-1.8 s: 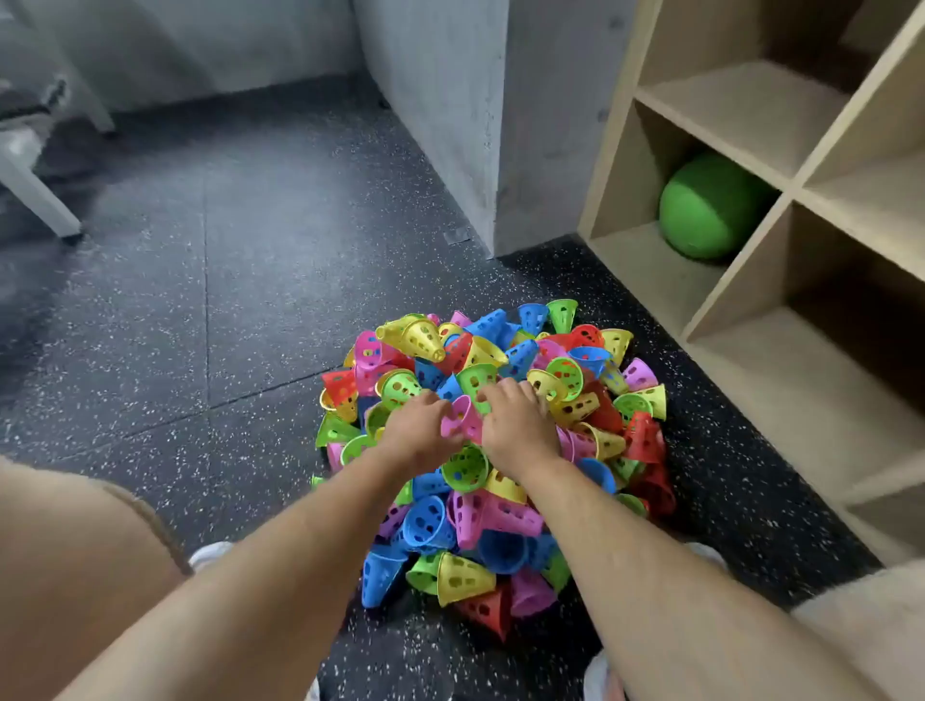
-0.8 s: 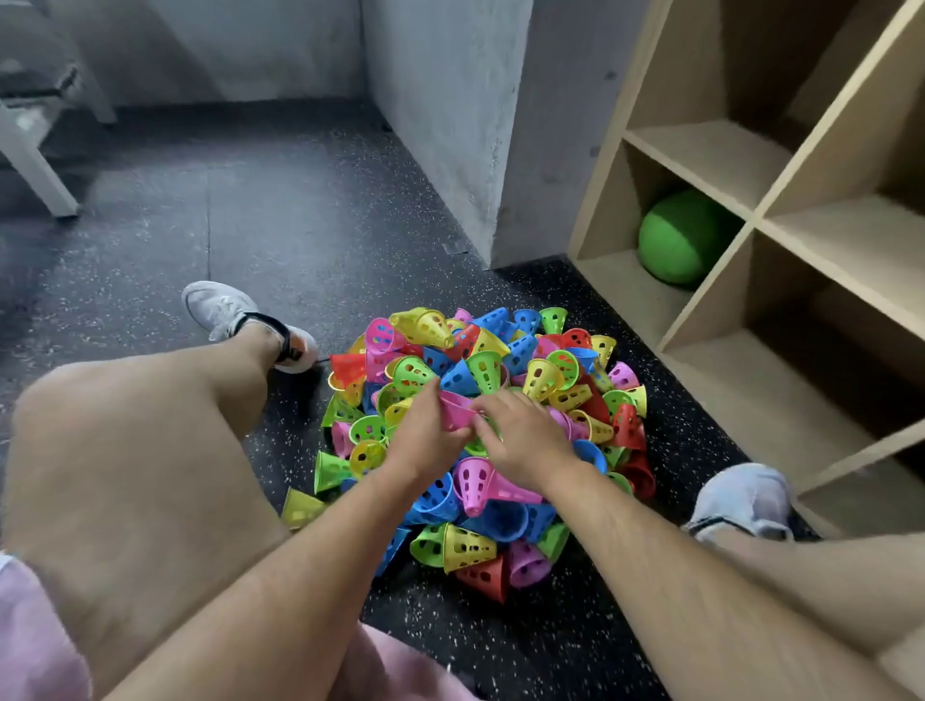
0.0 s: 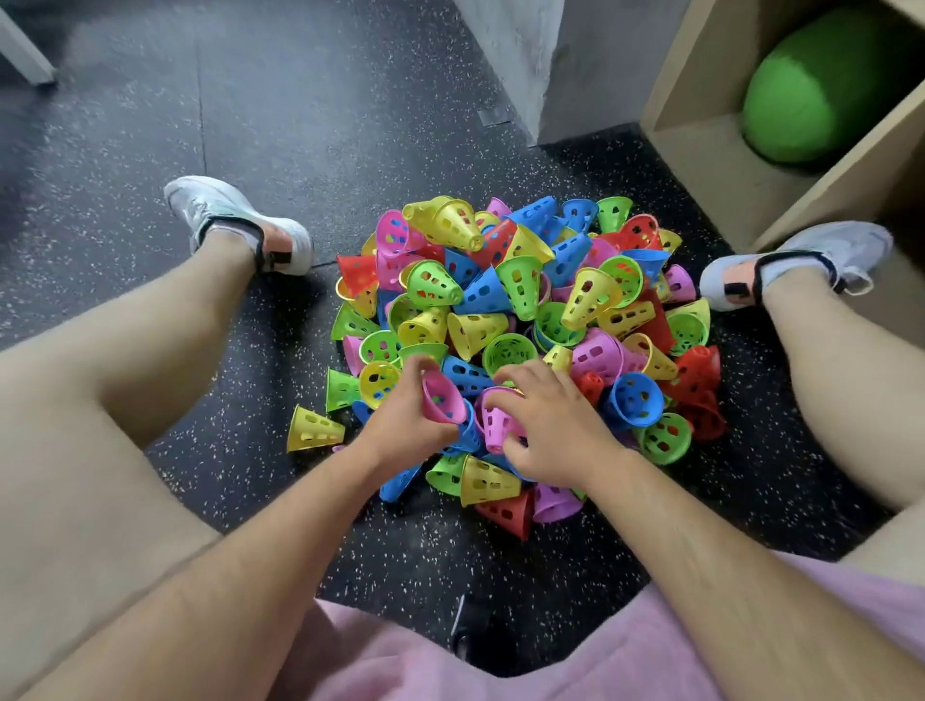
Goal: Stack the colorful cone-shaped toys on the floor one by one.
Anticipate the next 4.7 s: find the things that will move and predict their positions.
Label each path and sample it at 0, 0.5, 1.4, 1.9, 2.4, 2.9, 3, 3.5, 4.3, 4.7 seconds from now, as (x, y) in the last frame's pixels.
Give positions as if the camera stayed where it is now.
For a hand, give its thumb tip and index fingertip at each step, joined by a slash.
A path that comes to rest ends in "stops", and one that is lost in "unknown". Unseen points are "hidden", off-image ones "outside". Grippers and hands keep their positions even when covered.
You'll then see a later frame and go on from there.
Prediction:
pink cone (base of the nested stack): (441, 399) (451, 409) (455, 406) (454, 404) (449, 405) (453, 407) (450, 404) (381, 459) (375, 461) (403, 440)
pink perforated cone: (499, 418) (494, 421) (463, 399) (457, 400) (453, 400) (456, 401) hidden hidden hidden hidden
pink perforated cone: (414, 523) (414, 523) (414, 523) (414, 523) (414, 523) (414, 523) (414, 523) (414, 523) (442, 436) (436, 424)
green perforated cone: (509, 354) (509, 354) (509, 354) (509, 354) (515, 346) (468, 375) (459, 384) (386, 458) (375, 462) (402, 441)
left hand: (445, 428)/(438, 372) (459, 439)/(453, 381) (480, 430)/(464, 385) (486, 425)/(455, 378) (478, 422)/(450, 379) (493, 423)/(457, 377) (484, 418)/(454, 373) (403, 495)/(389, 437) (392, 498)/(386, 428) (434, 472)/(420, 411)
right hand: (512, 436)/(492, 408) (490, 442)/(494, 386) (465, 419)/(458, 379) (515, 390)/(497, 383) (516, 395)/(506, 377) (498, 375)/(482, 349) (482, 391)/(464, 371) (433, 483)/(438, 477) (443, 462)/(459, 419) (439, 447)/(429, 382)

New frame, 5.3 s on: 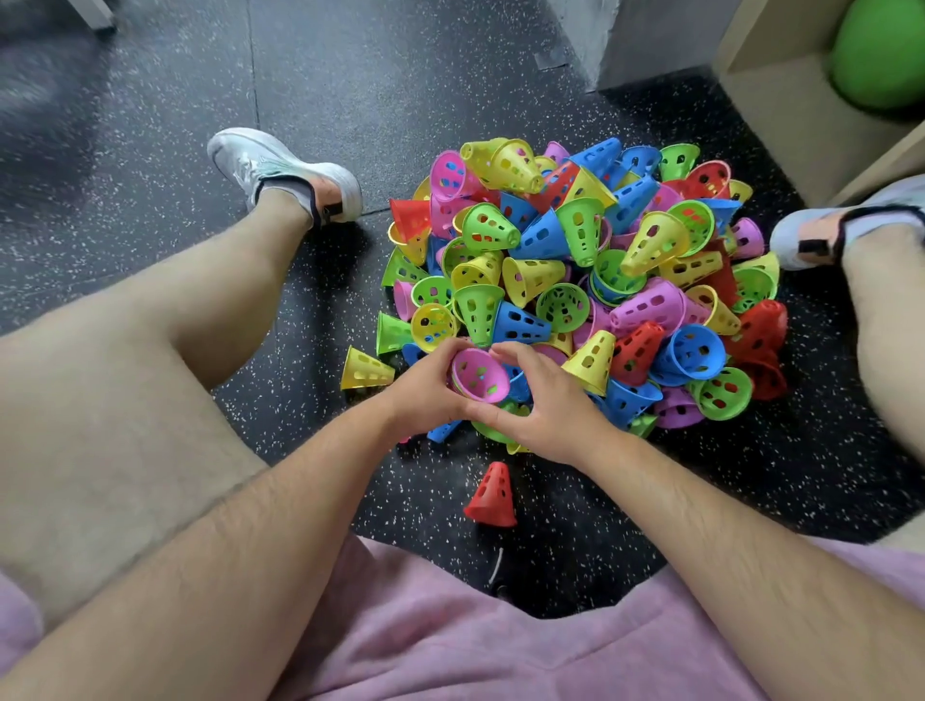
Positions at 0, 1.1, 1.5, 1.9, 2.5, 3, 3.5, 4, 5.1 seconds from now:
pink cone (base of the nested stack): (470, 382) (433, 408) (484, 385) (480, 376) (462, 396) (468, 386) (473, 369) (474, 364) (486, 369)
pink perforated cone: (480, 376) (440, 402) (488, 383) hidden hidden hidden hidden hidden hidden
red perforated cone: (493, 497) (494, 431) (513, 363) (487, 371) (470, 393) (473, 383) hidden hidden hidden
blue perforated cone: (509, 374) (509, 374) (509, 374) (509, 374) (510, 379) (513, 338) (479, 359) (483, 357) (493, 363)
left hand: (489, 417)/(477, 358) (434, 449)/(442, 381) (494, 431)/(492, 365) (499, 413)/(490, 357) (480, 433)/(467, 376) (492, 422)/(471, 366) (502, 398)/(482, 360) (503, 391)/(479, 353) (514, 396)/(488, 356)
right hand: (471, 406)/(489, 351) (483, 471)/(498, 416) (513, 374)/(528, 331) (500, 385)/(506, 344) (527, 404)/(524, 402) (538, 349)/(534, 337) (504, 376)/(491, 367) (529, 338)/(495, 300) (546, 359)/(529, 338)

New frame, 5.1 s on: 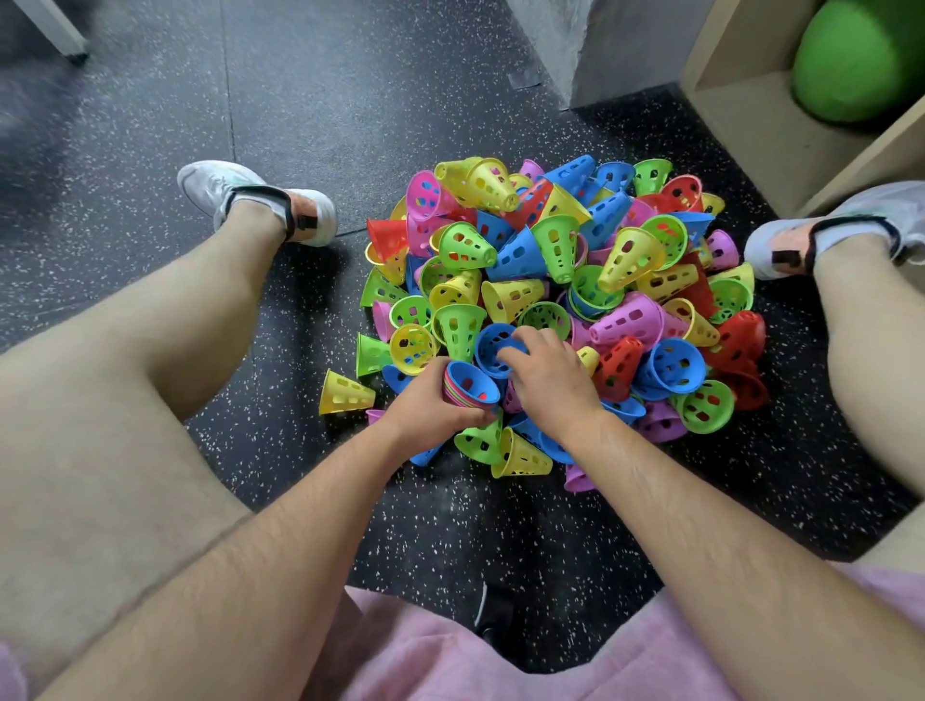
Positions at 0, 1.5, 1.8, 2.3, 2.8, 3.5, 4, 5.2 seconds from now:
pink cone (base of the nested stack): (465, 390) (409, 392) (354, 414) (329, 428) (354, 402) (331, 380) (326, 417) (366, 395)
blue perforated cone: (499, 350) (414, 385) (359, 407) (334, 421) (358, 396) hidden hidden hidden
yellow perforated cone: (344, 393) (344, 393) (344, 393) (317, 401) (371, 371) (344, 373) (344, 408) hidden
pink perforated cone: hidden hidden (387, 438) (387, 438) (387, 438) (387, 438) (381, 441) (381, 384)
left hand: (495, 417)/(467, 376) (432, 425)/(410, 390) (384, 433)/(346, 408) (350, 448)/(311, 427) (378, 427)/(346, 386) (355, 416)/(332, 363) (334, 453)/(323, 401) (383, 436)/(367, 387)
right hand: (527, 377)/(509, 356) (434, 385)/(427, 371) (375, 362)/(359, 358) (324, 389)/(315, 395) (385, 363)/(383, 359) (355, 410)/(330, 376) (384, 433)/(391, 422) (405, 417)/(387, 391)

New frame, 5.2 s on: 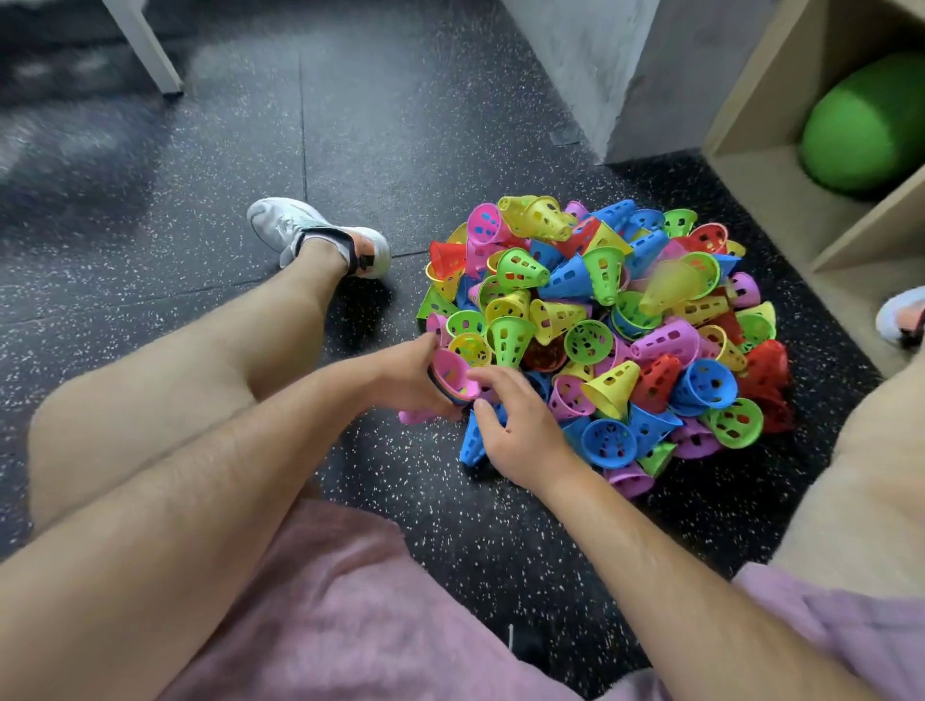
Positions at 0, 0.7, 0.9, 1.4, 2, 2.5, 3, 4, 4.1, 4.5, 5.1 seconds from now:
pink cone (base of the nested stack): (444, 382) (430, 425) (429, 425) (440, 413) (460, 390) (437, 390) (423, 385) (450, 392) (455, 393) (466, 376) (464, 367)
pink perforated cone: (455, 374) (439, 423) (439, 421) (447, 409) (463, 386) hidden hidden hidden hidden hidden hidden
blue perforated cone: (476, 438) (475, 439) (474, 439) (486, 396) (477, 372) (445, 386) (433, 381) (457, 389) (461, 390) hidden hidden
yellow perforated cone: (470, 350) (470, 350) (470, 350) (470, 350) (470, 350) (470, 350) (470, 350) (493, 357) (491, 352) (475, 367) (475, 362)
left hand: (458, 418)/(443, 376) (434, 458)/(418, 409) (432, 458)/(417, 409) (441, 454)/(426, 422) (475, 424)/(464, 375) (448, 423)/(435, 402) (431, 414)/(412, 395) (458, 430)/(448, 386) (461, 432)/(453, 395) (480, 411)/(472, 373) (483, 399)/(470, 360)
right hand: (482, 400)/(466, 377) (490, 425)/(491, 423) (487, 424)/(489, 428) (504, 398)/(500, 394) (506, 377)/(498, 366) (484, 388)/(475, 370) (462, 390)/(458, 379) (520, 366)/(520, 336) (523, 360)/(520, 334) (498, 377)/(481, 363) (497, 342)/(523, 310)

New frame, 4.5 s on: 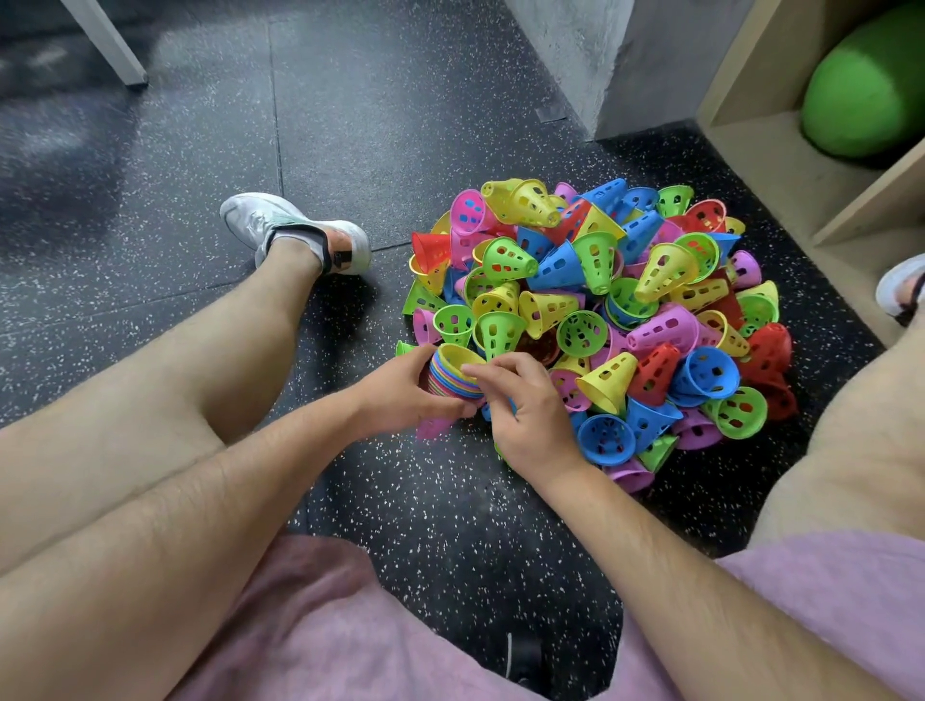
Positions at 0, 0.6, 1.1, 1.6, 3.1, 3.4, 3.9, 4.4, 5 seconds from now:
pink cone (base of the nested stack): (451, 379) (449, 369) (446, 367) (454, 387) (467, 434) (468, 428) (475, 418) (479, 425) (468, 419)
green perforated cone: (499, 332) (494, 333) (504, 344) (521, 362) (476, 427) (476, 422) (479, 411) hidden hidden
green perforated cone: (513, 444) (513, 444) (513, 444) (513, 444) (523, 438) (548, 403) (508, 401) (488, 419) (478, 412)
left hand: (467, 417)/(458, 375) (470, 403)/(455, 361) (464, 399)/(449, 359) (469, 427)/(459, 380) (474, 478)/(465, 429) (473, 470)/(465, 420) (481, 459)/(477, 415) (484, 466)/(478, 424) (474, 456)/(465, 409)
right hand: (484, 381)/(466, 366) (484, 340)/(510, 303) (494, 362)/(527, 319) (506, 378)/(534, 335) (529, 448)/(534, 419) (528, 413)/(560, 397) (501, 412)/(518, 372) (495, 440)/(502, 392) (517, 433)/(513, 414)

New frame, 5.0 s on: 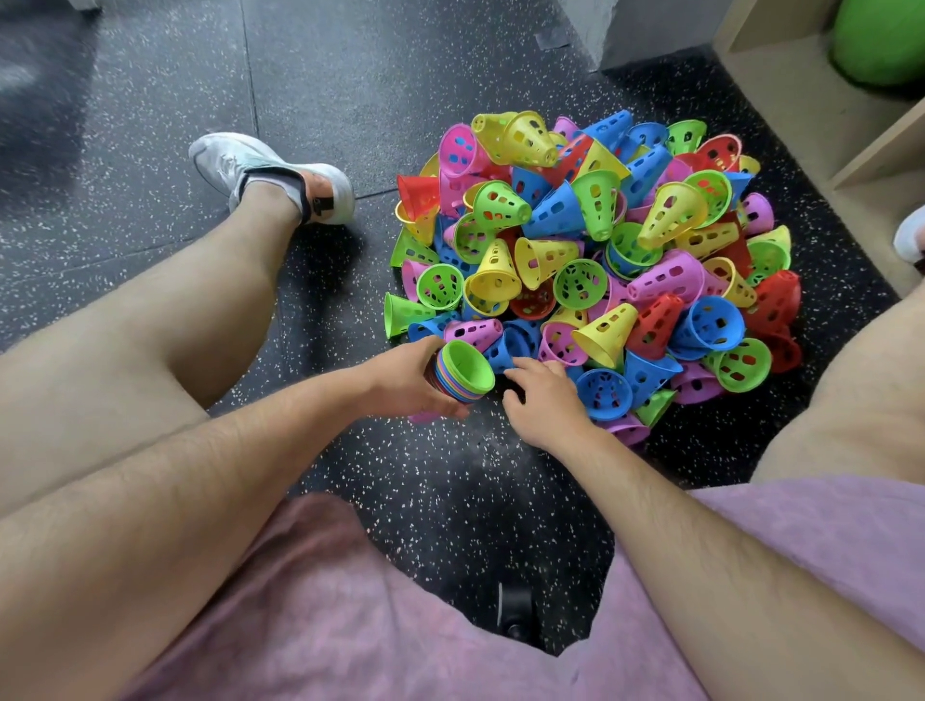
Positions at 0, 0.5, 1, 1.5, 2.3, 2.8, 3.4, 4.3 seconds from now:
pink cone (base of the nested stack): (458, 374) (459, 381) (470, 379) (471, 375) (475, 403) (468, 390) (474, 378) (431, 376)
blue perforated cone: (504, 351) (513, 370) (493, 357) (482, 367) (486, 397) (479, 382) (478, 372) hidden
yellow perforated cone: (537, 419) (537, 419) (537, 419) (538, 418) (538, 417) (522, 375) (490, 355) (441, 367)
left hand: (464, 412)/(455, 364) (462, 424)/(454, 378) (475, 425)/(468, 390) (481, 414)/(477, 380) (477, 449)/(463, 422) (470, 434)/(464, 400) (476, 420)/(473, 382) (437, 413)/(424, 373)
right hand: (510, 389)/(506, 369) (527, 374)/(519, 371) (522, 352)/(508, 334) (501, 378)/(493, 360) (561, 440)/(539, 420) (535, 392)/(533, 387) (508, 364)/(506, 354) (471, 350)/(480, 323)

